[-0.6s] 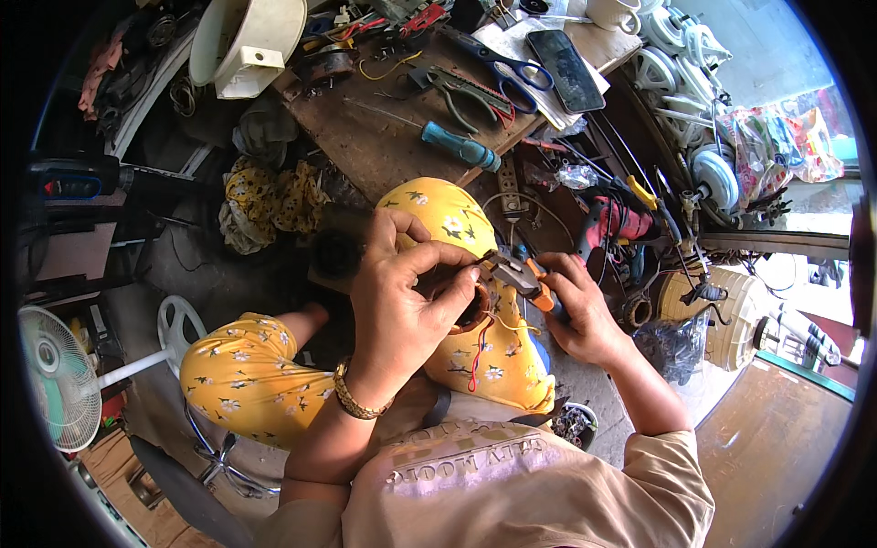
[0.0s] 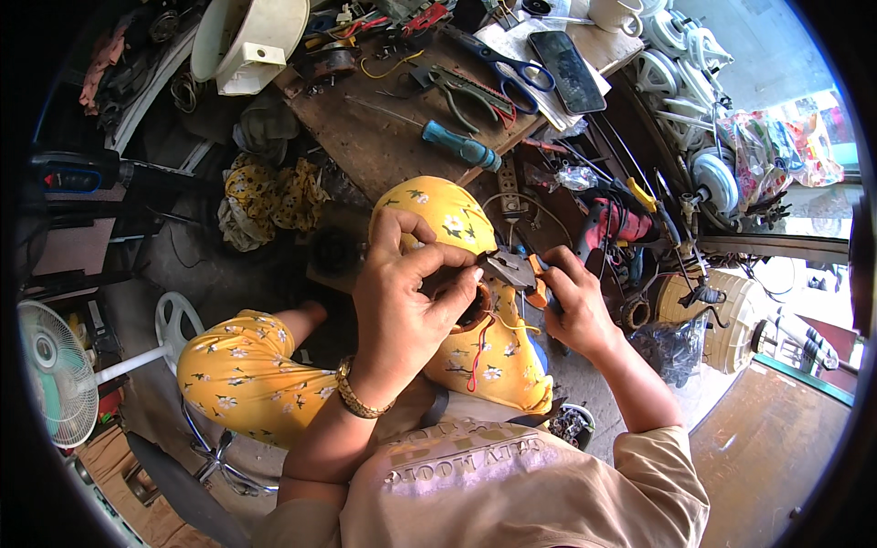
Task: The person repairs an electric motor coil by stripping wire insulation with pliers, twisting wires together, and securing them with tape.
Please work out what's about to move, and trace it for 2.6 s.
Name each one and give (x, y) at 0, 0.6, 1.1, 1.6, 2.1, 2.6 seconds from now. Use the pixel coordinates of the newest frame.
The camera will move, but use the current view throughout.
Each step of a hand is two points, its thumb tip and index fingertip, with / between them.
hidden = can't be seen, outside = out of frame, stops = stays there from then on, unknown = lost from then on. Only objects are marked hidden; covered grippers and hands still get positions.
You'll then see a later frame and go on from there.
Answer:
right hand: (543, 304)/(534, 275) (541, 303)/(536, 277) (536, 305)/(533, 277) (530, 283)/(543, 265) (518, 267)/(505, 247) (499, 251)/(508, 274)

